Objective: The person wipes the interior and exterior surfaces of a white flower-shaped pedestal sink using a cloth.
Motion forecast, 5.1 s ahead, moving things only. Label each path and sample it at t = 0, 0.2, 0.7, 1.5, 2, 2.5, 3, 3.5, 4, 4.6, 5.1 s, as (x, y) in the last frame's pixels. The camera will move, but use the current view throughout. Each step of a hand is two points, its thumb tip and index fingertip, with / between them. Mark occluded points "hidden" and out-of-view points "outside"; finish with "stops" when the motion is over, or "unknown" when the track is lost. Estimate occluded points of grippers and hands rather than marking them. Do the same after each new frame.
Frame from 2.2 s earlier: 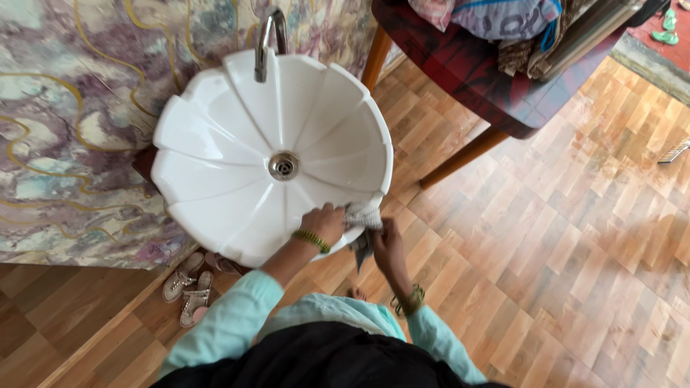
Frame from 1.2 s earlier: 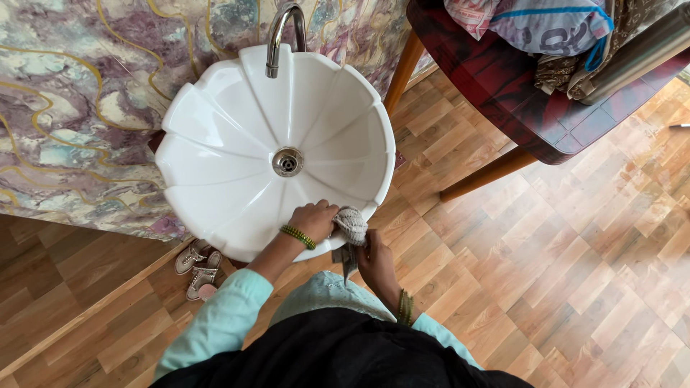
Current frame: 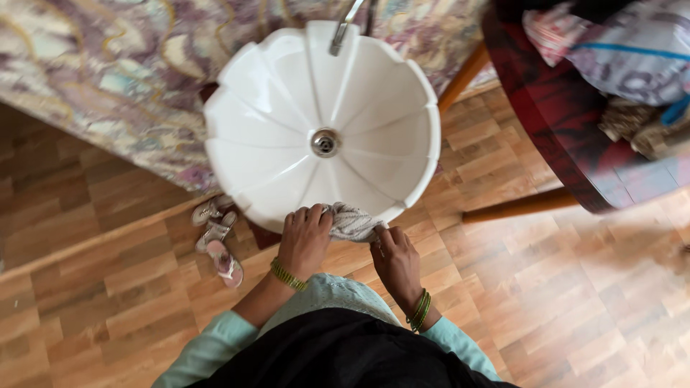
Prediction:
grey and white striped cloth: (350, 223) (322, 230) (289, 232) (236, 231) (230, 228) (278, 235) (321, 195) (344, 218) (330, 188) (330, 186) (339, 230)
left hand: (329, 232)/(326, 216) (305, 242)/(300, 220) (274, 256)/(263, 235) (244, 250)/(226, 228) (235, 238)/(226, 223) (274, 255)/(258, 235) (316, 215)/(305, 192) (345, 239)/(331, 218) (337, 213)/(318, 188) (329, 213)/(319, 188) (338, 250)/(326, 228)
right hand: (375, 243)/(377, 228) (345, 249)/(344, 233) (317, 248)/(307, 234) (254, 242)/(243, 226) (243, 230)/(230, 204) (300, 244)/(295, 231) (329, 220)/(322, 212) (353, 236)/(353, 227) (341, 211)/(338, 192) (336, 214)/(335, 196) (344, 246)/(352, 239)

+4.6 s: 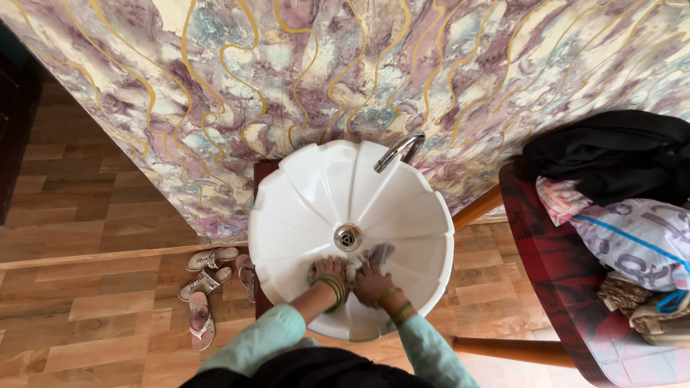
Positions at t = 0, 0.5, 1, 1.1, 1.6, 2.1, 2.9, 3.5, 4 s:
grey and white striped cloth: (355, 265) (357, 309) (352, 278) (355, 293) (352, 272) (356, 307) (353, 307) (347, 294) (346, 271)
left hand: (348, 290)/(343, 264) (353, 329)/(343, 304) (344, 299)/(338, 277) (342, 320)/(339, 295) (351, 290)/(342, 268) (350, 327)/(341, 311) (347, 324)/(340, 299) (346, 317)/(332, 292) (340, 294)/(336, 268)
right hand: (355, 293)/(357, 275) (360, 327)/(367, 322) (356, 301)/(356, 282) (363, 316)/(364, 303) (358, 294)/(358, 281) (365, 325)/(369, 319) (362, 324)/(367, 320) (355, 314)/(357, 301) (351, 297)/(355, 281)

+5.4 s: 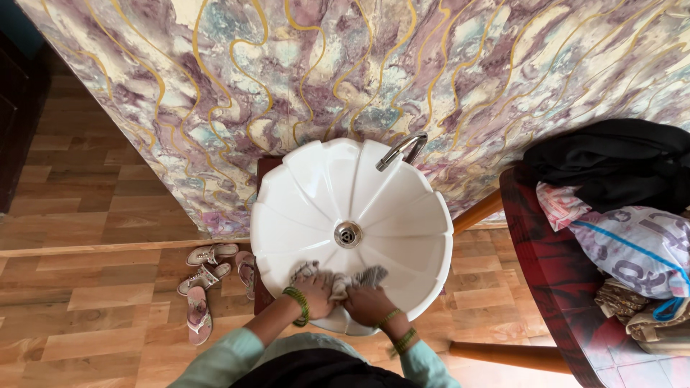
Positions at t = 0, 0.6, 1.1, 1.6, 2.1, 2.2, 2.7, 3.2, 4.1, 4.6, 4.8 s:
grey and white striped cloth: (341, 282) (318, 281) (329, 252) (308, 248) (325, 254) (330, 271) (337, 247) (340, 267) (341, 260) (343, 280) (343, 272)
left hand: (337, 301)/(331, 277) (307, 304)/(300, 289) (323, 277)/(315, 257) (307, 274)/(297, 247) (320, 280)/(320, 260) (326, 293)/(321, 271) (336, 270)/(331, 249) (336, 292)/(333, 272) (340, 288)/(336, 265) (336, 304)/(341, 286) (344, 300)/(343, 282)
right hand: (343, 303)/(350, 301) (324, 303)/(325, 298) (328, 279)/(336, 256) (311, 274)/(312, 259) (331, 273)/(336, 253) (331, 288)/(335, 268) (338, 268)/(346, 248) (343, 289)/(350, 278) (345, 282)/(352, 267) (351, 298)/(355, 285) (349, 292)/(352, 279)

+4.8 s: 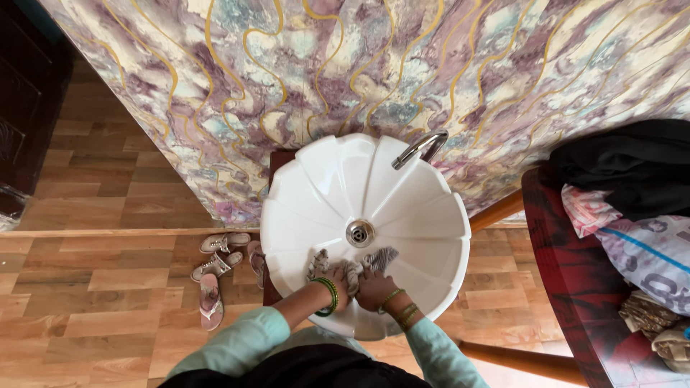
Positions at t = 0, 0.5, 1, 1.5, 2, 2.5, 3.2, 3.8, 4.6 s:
grey and white striped cloth: (351, 271) (353, 268) (352, 245) (355, 287) (349, 258) (356, 258) (360, 276) (367, 295) (372, 289)
left hand: (351, 300)/(351, 281) (343, 299)/(346, 269) (346, 281)/(345, 252) (350, 316)/(345, 307) (346, 288)/(340, 269) (355, 296)/(350, 268) (364, 305)/(359, 286) (362, 319)/(358, 300) (372, 311)/(367, 292)
right hand: (357, 292)/(360, 278) (362, 290)/(364, 279) (359, 271)/(362, 250) (359, 306)/(364, 300) (358, 283)/(360, 265) (364, 280)/(366, 257) (366, 299)/(368, 280) (374, 316)/(381, 308) (380, 310)/(385, 305)

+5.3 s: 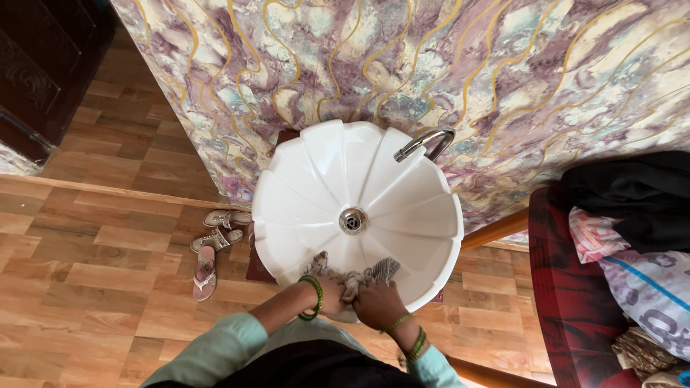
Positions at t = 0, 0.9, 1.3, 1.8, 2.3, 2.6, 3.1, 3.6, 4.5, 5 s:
grey and white striped cloth: (353, 281) (348, 268) (356, 273) (326, 278) (341, 269) (417, 247) (389, 222) (420, 172) (341, 207) (351, 190)
left hand: (348, 304)/(348, 289) (351, 290)/(346, 272) (358, 289)/(344, 289) (304, 255)/(298, 249) (311, 261)/(302, 260) (315, 259)/(303, 258) (320, 249)/(310, 254) (318, 249)/(310, 253) (325, 255)/(313, 250) (327, 257)/(315, 251)
right hand: (355, 301)/(364, 297) (356, 288)/(359, 276) (357, 265)/(351, 253) (319, 279)/(325, 277) (323, 277)/(328, 257) (399, 260)/(405, 252) (375, 243)/(375, 223) (417, 175)/(418, 161) (327, 230)/(336, 204) (352, 210)/(351, 191)

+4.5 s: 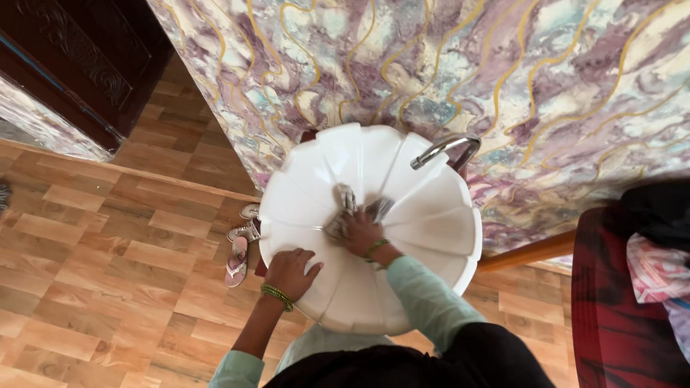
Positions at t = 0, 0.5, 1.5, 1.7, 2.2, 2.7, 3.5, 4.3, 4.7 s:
grey and white striped cloth: (354, 213) (369, 196) (321, 145) (337, 184) (305, 161) (354, 218) (326, 222) (318, 233) (336, 224)
left hand: (321, 263)/(312, 256) (323, 265)/(314, 256) (315, 264)/(313, 261) (315, 264)/(313, 259) (324, 268)/(316, 268) (301, 260)/(298, 239) (288, 233)/(280, 212) (290, 227)/(290, 209) (292, 234)/(291, 218)
right hand: (336, 235)/(350, 209) (367, 217)/(369, 197) (323, 170)/(319, 151) (342, 210)/(337, 192) (301, 185)/(296, 154) (344, 233)/(347, 211) (303, 239)/(324, 216) (300, 253)/(304, 241) (319, 241)/(330, 230)

